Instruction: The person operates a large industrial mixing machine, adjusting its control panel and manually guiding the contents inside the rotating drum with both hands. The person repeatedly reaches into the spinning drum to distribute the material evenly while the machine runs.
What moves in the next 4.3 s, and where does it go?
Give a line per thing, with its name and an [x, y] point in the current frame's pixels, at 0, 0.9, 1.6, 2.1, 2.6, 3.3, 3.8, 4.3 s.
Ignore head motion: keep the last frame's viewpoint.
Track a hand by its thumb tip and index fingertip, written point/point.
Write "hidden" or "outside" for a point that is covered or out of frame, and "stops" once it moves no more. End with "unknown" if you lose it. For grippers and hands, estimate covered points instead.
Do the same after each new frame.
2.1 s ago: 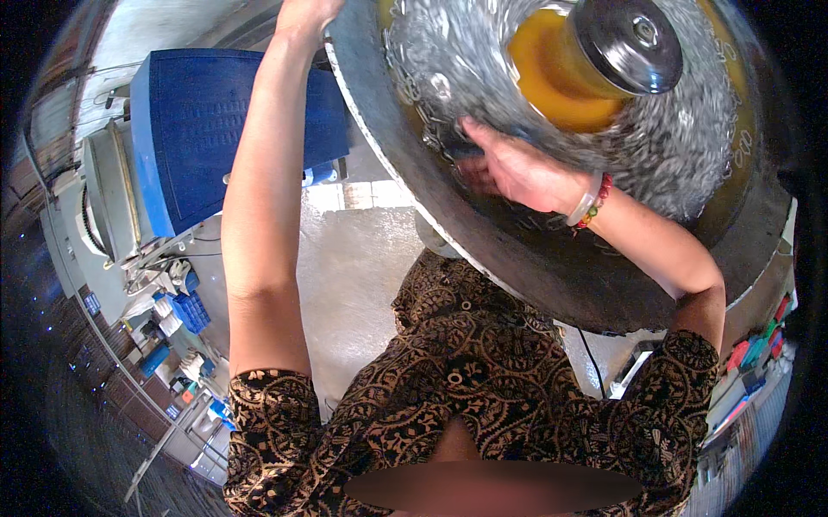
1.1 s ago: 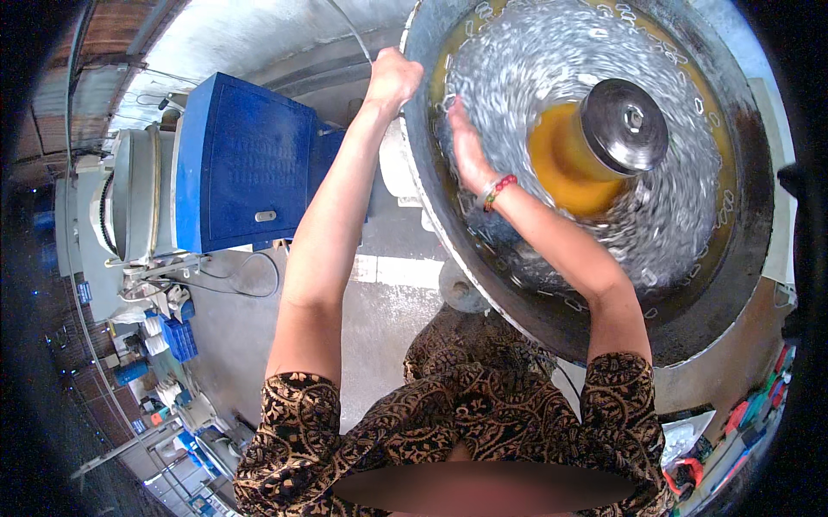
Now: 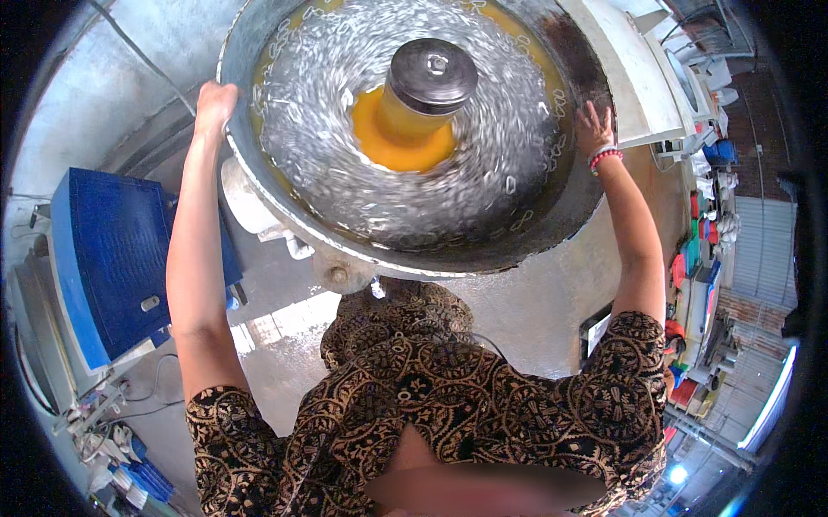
left hand: [233, 92]/[229, 98] [222, 97]/[219, 107] [233, 95]/[227, 100] [235, 95]/[240, 94] [242, 97]/[234, 103] [254, 93]/[248, 94] [250, 105]/[246, 91] [254, 96]/[246, 92]
right hand: [575, 136]/[574, 120] [496, 260]/[468, 259] [395, 242]/[380, 240] [343, 186]/[331, 183] [300, 169]/[289, 167] [274, 79]/[268, 82] [301, 36]/[325, 17] [310, 143]/[283, 120]

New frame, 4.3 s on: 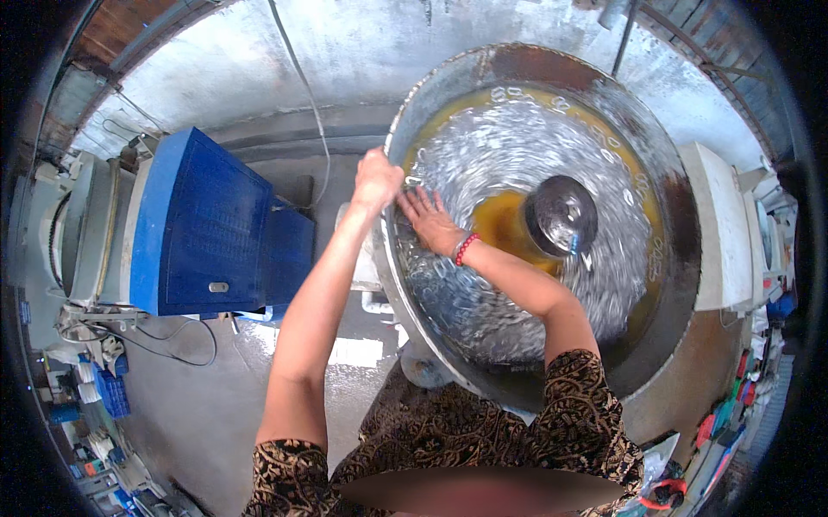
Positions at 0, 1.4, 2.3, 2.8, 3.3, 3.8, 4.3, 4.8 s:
left hand: [392, 169]/[385, 159] [380, 167]/[381, 154] [382, 150]/[379, 152] [386, 162]/[381, 155] [377, 160]/[368, 156] [379, 149]/[374, 115] [381, 146]/[377, 134] [379, 150]/[382, 135]
right hand: [424, 227]/[406, 195] [647, 270]/[650, 252] [538, 345]/[522, 333] [696, 299]/[702, 279] unknown

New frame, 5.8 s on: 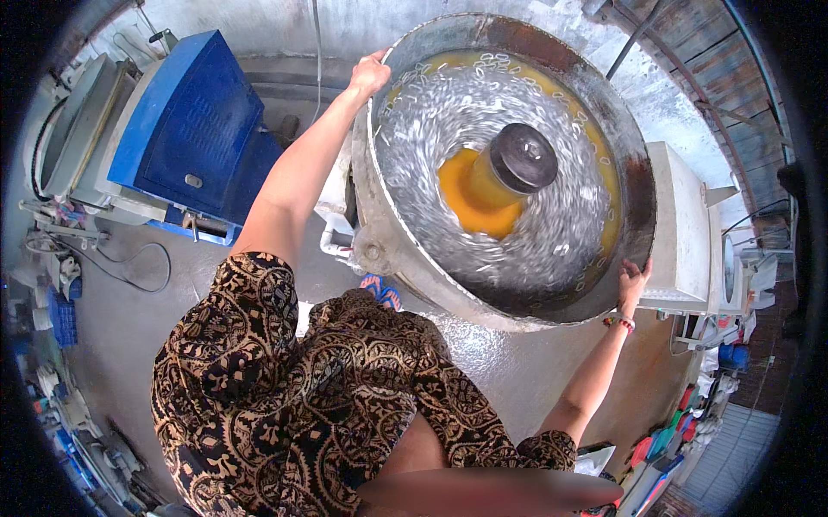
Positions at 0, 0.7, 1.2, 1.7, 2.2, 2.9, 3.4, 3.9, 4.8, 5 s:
left hand: [382, 70]/[390, 51] [385, 70]/[391, 57] [383, 72]/[388, 58] [378, 76]/[386, 60] [379, 73]/[385, 62] [371, 73]/[375, 61] [376, 81]/[380, 66] [375, 81]/[382, 64] [381, 81]/[386, 65] [384, 80]/[390, 65]
right hand: [623, 270]/[629, 260] [621, 271]/[624, 261] [620, 272]/[623, 263] [618, 271]/[620, 263] [619, 273]/[621, 265] [622, 276]/[631, 262] [633, 297]/[630, 276] unknown

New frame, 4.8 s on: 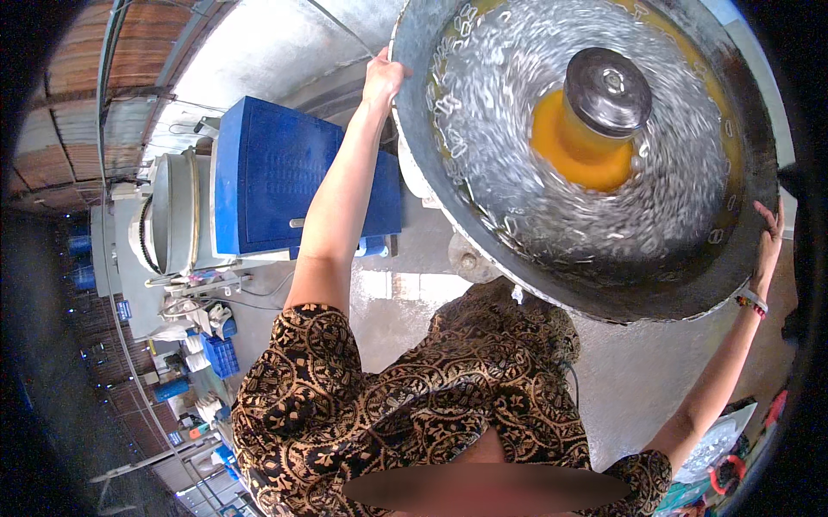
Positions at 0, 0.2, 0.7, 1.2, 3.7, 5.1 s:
left hand: [407, 74]/[404, 53] [410, 71]/[409, 50] [413, 69]/[410, 47] [409, 72]/[406, 49] [417, 70]/[403, 33] [423, 62]/[418, 45]
right hand: [764, 233]/[776, 197] [764, 229]/[772, 193] [767, 228]/[776, 194] [767, 234]/[763, 204] [761, 227]/[774, 190] [758, 222]/[756, 189]

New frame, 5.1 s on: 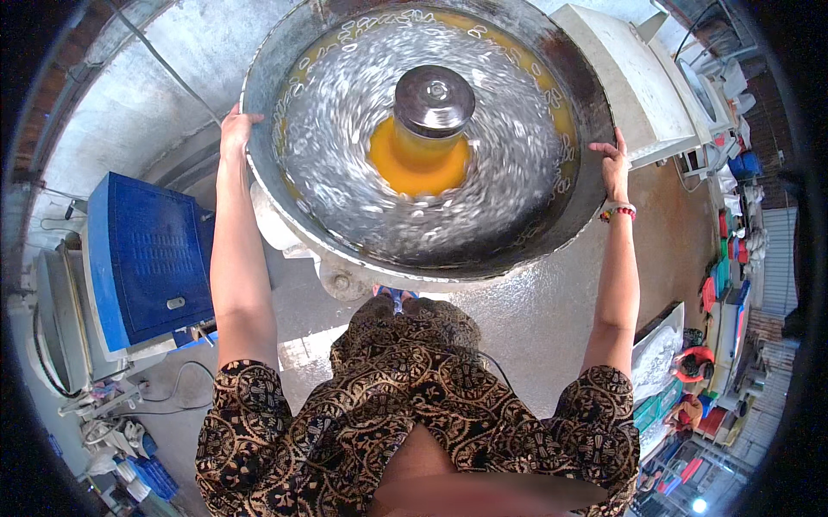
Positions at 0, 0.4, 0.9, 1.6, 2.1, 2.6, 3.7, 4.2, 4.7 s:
small bunch of oval metal rings: hidden hidden hidden hidden hidden [554, 188] [497, 251] [452, 262] hidden
left hand: [259, 118]/[254, 102] [258, 116]/[247, 92] [266, 111]/[254, 88] [308, 69]/[314, 48] [565, 179]/[560, 184] [567, 185]/[562, 186] [498, 257]/[501, 247] [439, 272]/[454, 268] [448, 248]/[442, 247]
right hand: [606, 164]/[596, 139] [606, 163]/[592, 145] [612, 158]/[610, 130] [605, 161]/[594, 136] [596, 158]/[586, 142] [601, 160]/[590, 141] [609, 162]/[594, 142] [608, 157]/[604, 134] [619, 164]/[622, 135]

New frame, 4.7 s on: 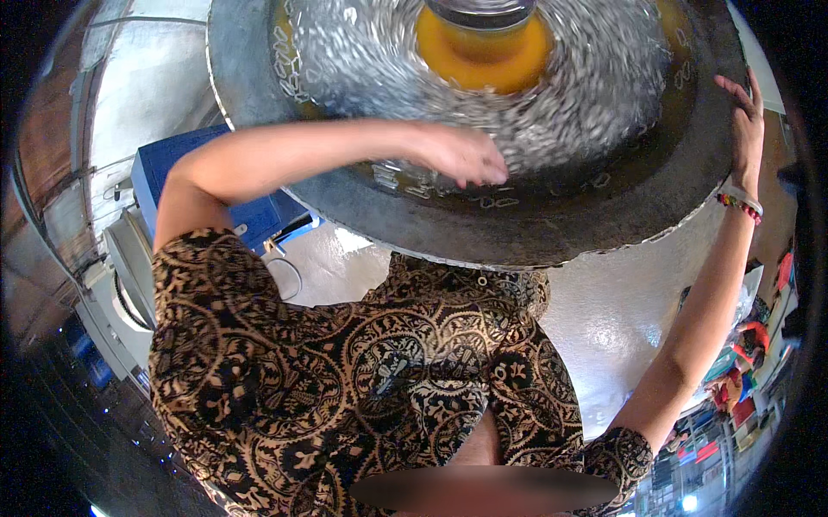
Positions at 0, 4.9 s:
left hand: [499, 179]/[496, 169] [412, 198]/[410, 181]

